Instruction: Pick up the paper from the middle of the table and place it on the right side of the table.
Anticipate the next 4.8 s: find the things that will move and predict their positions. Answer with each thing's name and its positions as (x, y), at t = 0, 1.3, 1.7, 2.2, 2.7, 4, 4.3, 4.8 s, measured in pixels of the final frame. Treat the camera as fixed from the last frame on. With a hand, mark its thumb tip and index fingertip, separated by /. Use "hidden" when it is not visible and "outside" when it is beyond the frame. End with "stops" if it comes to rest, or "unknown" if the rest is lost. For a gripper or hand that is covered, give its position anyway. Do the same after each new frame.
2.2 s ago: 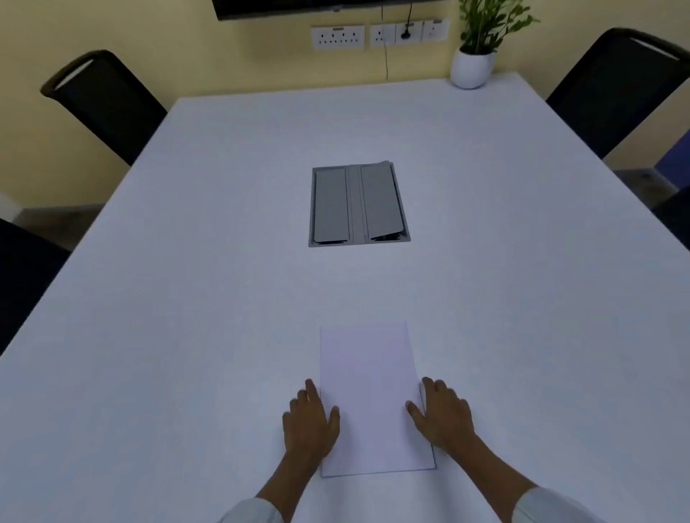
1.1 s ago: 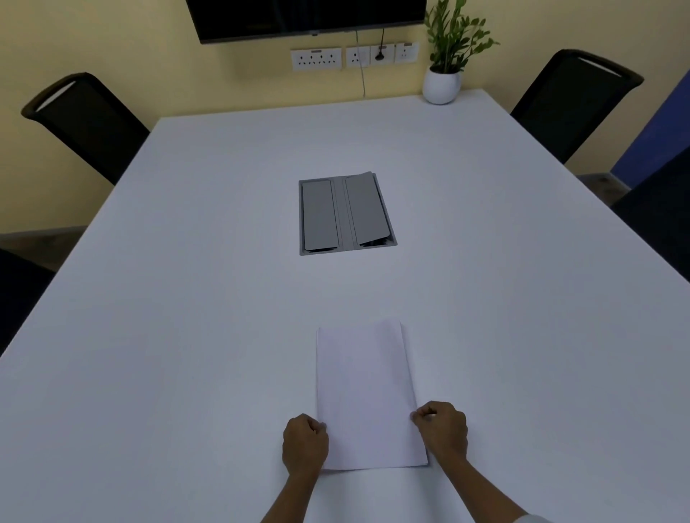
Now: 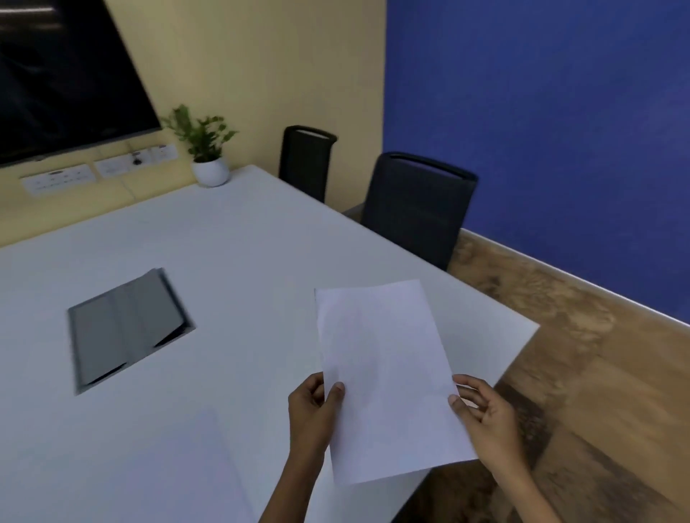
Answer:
white paper sheet: (386, 375) (600, 166) (534, 132) (439, 119) (351, 113) (261, 201) stops
left hand: (340, 390)/(344, 382) (573, 168)/(576, 163) (518, 138)/(517, 137) (433, 125)/(433, 124) (354, 120)/(354, 118) (277, 201)/(269, 204) (277, 199)/(269, 207) (282, 193)/(268, 202)
right hand: (450, 398)/(452, 382) (645, 176)/(643, 171) (569, 130)/(566, 126) (461, 117)/(460, 111) (363, 103)/(362, 99) (268, 184)/(260, 188) (271, 187)/(260, 191) (274, 186)/(257, 191)

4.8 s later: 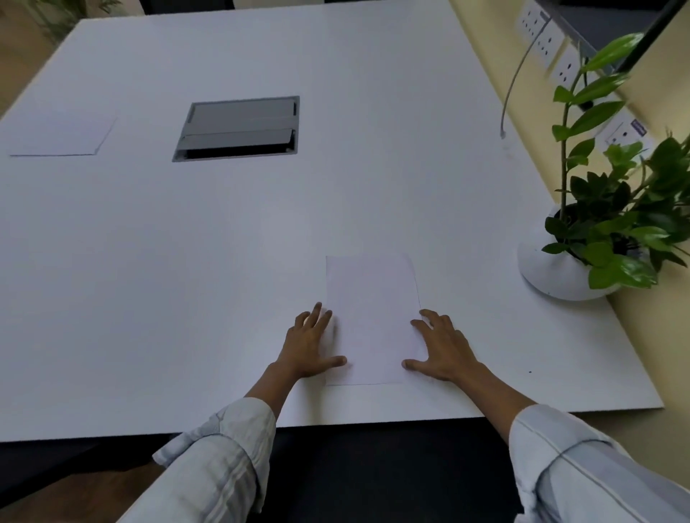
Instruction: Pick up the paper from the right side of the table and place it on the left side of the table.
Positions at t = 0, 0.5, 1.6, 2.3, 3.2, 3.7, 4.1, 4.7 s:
white paper sheet: (63, 136) (63, 136) (63, 136) (63, 136) (63, 136) (63, 136) (53, 132) (17, 125)
left hand: (346, 358)/(327, 309) (125, 354)/(57, 299) outside outside outside (15, 149)/(31, 144) (14, 134)/(10, 138) outside
right hand: (402, 362)/(415, 320) (284, 339)/(292, 288) outside outside outside outside outside outside

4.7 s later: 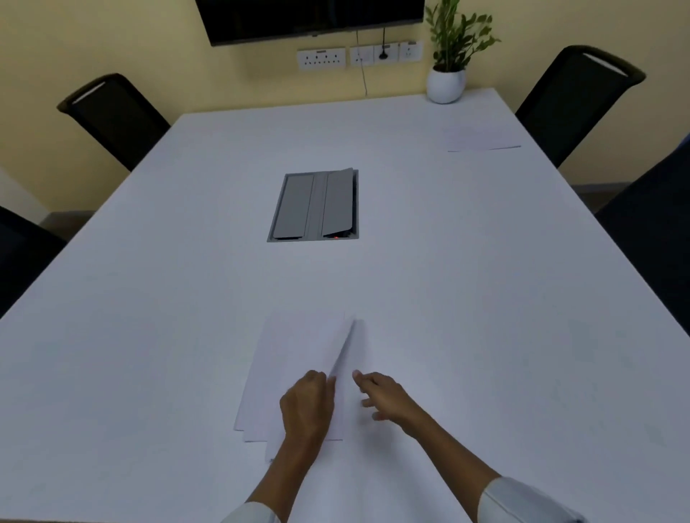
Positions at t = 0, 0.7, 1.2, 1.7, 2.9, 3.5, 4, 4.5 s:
white paper sheet: (307, 372) (536, 384) outside outside (603, 219) (544, 262) (534, 271) (532, 274)
left hand: (334, 388)/(322, 402) (503, 418)/(470, 396) outside outside outside (587, 270)/(587, 268) (593, 274)/(556, 284) (603, 272)/(559, 281)
right hand: (353, 371)/(355, 387) (621, 422)/(605, 402) outside outside (658, 170)/(655, 167) (562, 225)/(558, 222) (549, 231)/(530, 224) (586, 253)/(534, 247)

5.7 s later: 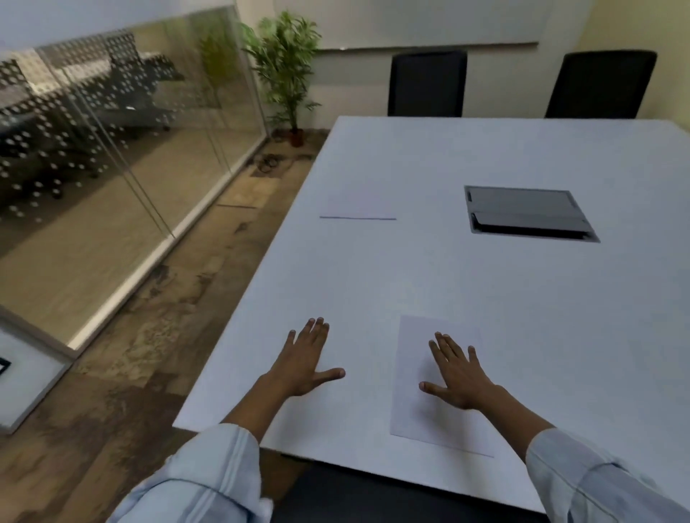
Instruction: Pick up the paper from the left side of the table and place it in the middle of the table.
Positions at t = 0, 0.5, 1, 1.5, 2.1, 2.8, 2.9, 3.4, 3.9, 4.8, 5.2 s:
white paper sheet: (360, 202) (360, 202) (360, 202) (360, 202) (360, 202) (357, 203) (355, 202) (371, 163) (362, 92) (391, 37) (426, 34)
left hand: (346, 370)/(323, 320) (197, 343)/(194, 294) (154, 277)/(160, 247) (204, 215)/(216, 197) (285, 182)/(301, 175) (336, 187)/(343, 185) (338, 185)/(342, 185) (351, 150)/(352, 147) (341, 91)/(342, 88) (376, 41)/(380, 34) (417, 35)/(421, 30)
right hand: (419, 382)/(433, 338) (277, 318)/(297, 284) (214, 282)/(236, 265) (242, 236)/(265, 231) (302, 206)/(309, 210) (333, 208)/(344, 218) (334, 208)/(342, 215) (349, 174)/(353, 178) (355, 93)/(363, 91) (385, 38)/(393, 32) (418, 33)/(427, 30)

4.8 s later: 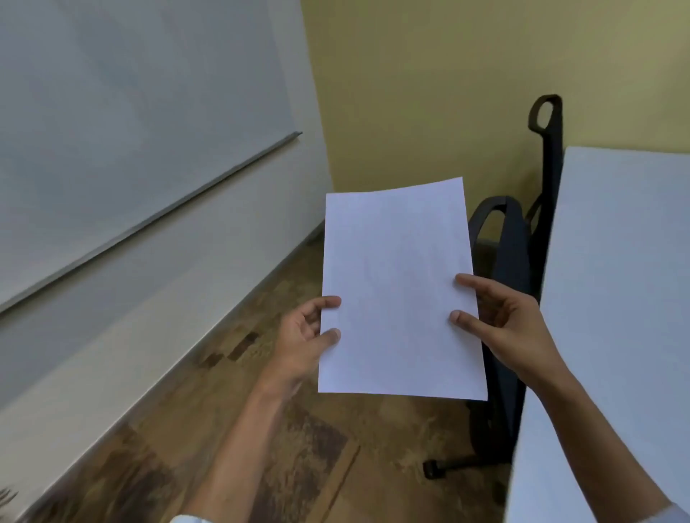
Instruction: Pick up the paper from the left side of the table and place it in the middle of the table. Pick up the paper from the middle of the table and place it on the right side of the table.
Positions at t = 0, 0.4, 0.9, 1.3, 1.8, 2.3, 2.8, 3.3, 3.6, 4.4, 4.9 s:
white paper sheet: (400, 289) (421, 213) (501, 154) (604, 99) (634, 135) (614, 182) (609, 188) (607, 190) (616, 189) stops
left hand: (340, 332)/(340, 305) (367, 222)/(372, 206) (455, 144)/(462, 135) (557, 89)/(566, 81) (606, 117)/(617, 117) (598, 162)/(607, 165) (580, 175)/(617, 173) (578, 177)/(617, 176) (580, 178)/(619, 176) (636, 137)/(670, 130) (665, 141)/outside
right hand: (454, 317)/(455, 279) (448, 224)/(458, 204) (506, 169)/(531, 143) (598, 115)/(636, 95) (622, 139)/(658, 138) (598, 179)/(627, 190) (597, 183)/(623, 195) (591, 185)/(626, 198) (592, 186)/(630, 198) (617, 164)/(657, 173) (611, 136)/(665, 134)

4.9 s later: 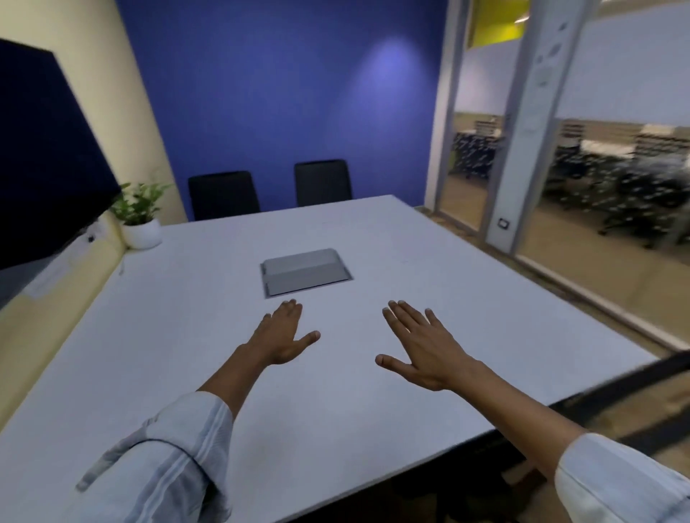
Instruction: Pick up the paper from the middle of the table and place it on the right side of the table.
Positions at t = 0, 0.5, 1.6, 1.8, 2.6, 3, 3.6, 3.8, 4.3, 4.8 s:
white paper sheet: hidden hidden hidden hidden (421, 249) (421, 249) (424, 250) (424, 249) (499, 267) (686, 306)
left hand: (315, 332)/(295, 302) (593, 304)/(554, 271) (667, 274)/(631, 263) (636, 273)/(602, 267) (500, 249)/(482, 250) (453, 240)/(442, 252) (436, 240)/(437, 245) (440, 241)/(435, 246) (533, 250)/(529, 250) outside
right hand: (378, 354)/(387, 305) outside outside (688, 249)/(665, 238) (501, 228)/(486, 224) (441, 232)/(429, 230) (436, 244)/(420, 238) (439, 245)/(422, 239) (495, 258)/(474, 258) (654, 283)/(651, 283)

